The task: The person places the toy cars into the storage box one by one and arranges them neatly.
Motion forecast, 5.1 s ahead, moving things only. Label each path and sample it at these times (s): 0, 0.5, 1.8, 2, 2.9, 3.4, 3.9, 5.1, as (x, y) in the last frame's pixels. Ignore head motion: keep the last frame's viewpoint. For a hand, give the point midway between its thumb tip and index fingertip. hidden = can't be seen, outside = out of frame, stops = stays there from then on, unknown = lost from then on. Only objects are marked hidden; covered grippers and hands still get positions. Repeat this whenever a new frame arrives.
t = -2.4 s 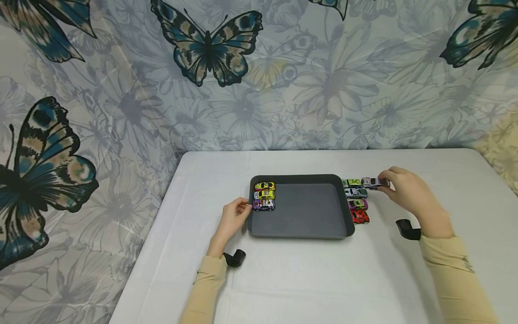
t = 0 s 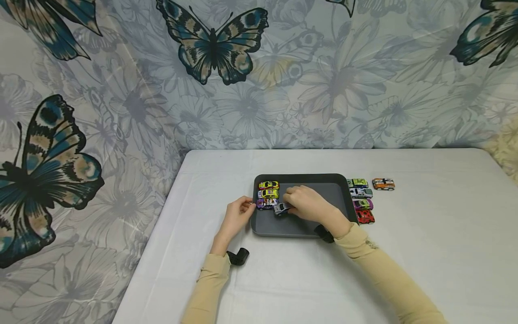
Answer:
silver and black toy car: (283, 209) (275, 212) (267, 214) stops
right hand: (296, 210) (288, 213) (278, 215) (278, 215) (276, 214) (277, 209) (295, 194) (377, 176)

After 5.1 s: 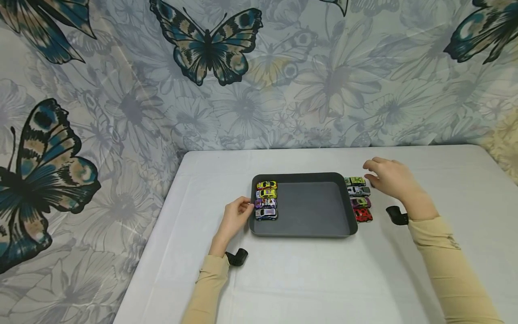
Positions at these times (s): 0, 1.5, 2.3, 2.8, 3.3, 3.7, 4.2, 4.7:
orange and white toy car: hidden (381, 181) (382, 180) (376, 171) (357, 172) (337, 180) (316, 192) (293, 208)
right hand: (373, 174) (391, 181) (393, 181) (386, 173) (367, 174) (348, 182) (325, 193) (302, 208)

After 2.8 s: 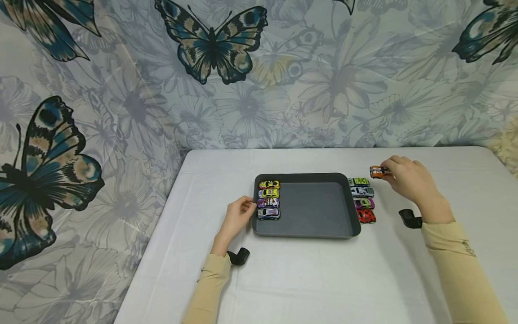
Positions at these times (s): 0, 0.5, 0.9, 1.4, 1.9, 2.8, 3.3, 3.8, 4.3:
orange and white toy car: (380, 172) (361, 173) (341, 181) (319, 193) (296, 208) (271, 222) (268, 224) stops
right hand: (391, 174) (371, 175) (352, 183) (329, 194) (306, 208) (282, 223) (277, 226) stops

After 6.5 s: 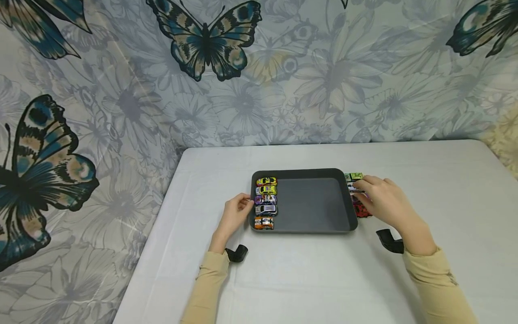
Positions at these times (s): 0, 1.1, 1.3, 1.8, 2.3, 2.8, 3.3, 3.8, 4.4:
red toy car: (363, 211) (363, 210) (362, 210) (362, 210) (363, 211) (366, 203) (357, 193) (335, 186) (318, 184)
right hand: (362, 193) (370, 211) (371, 211) (369, 212) (372, 211) (376, 205) (368, 195) (347, 188) (328, 186)

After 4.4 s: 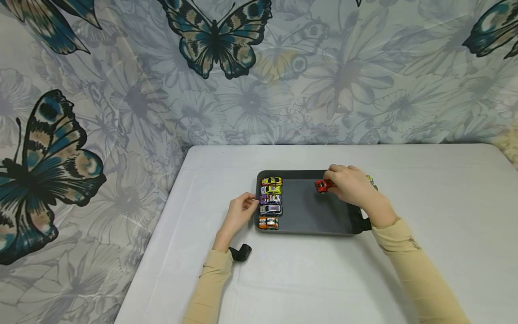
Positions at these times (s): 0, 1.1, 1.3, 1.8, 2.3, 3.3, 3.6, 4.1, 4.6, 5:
red toy car: (325, 185) (303, 183) (300, 182) stops
right hand: (335, 187) (312, 184) (309, 183) (306, 184) (307, 184) (305, 182) (305, 182) (305, 182) (312, 180) (326, 176)

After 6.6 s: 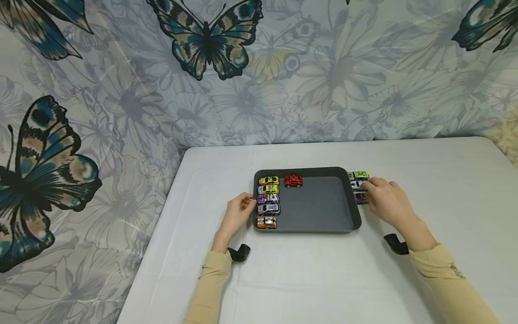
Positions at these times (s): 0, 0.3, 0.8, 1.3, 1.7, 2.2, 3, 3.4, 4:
magenta and green toy car: (362, 198) (362, 198) (363, 198) (363, 197) (363, 197) (364, 196) (359, 180) (342, 179) (328, 180)
right hand: (373, 191) (373, 195) (373, 196) (374, 196) (373, 196) (377, 195) (373, 181) (357, 179) (342, 181)

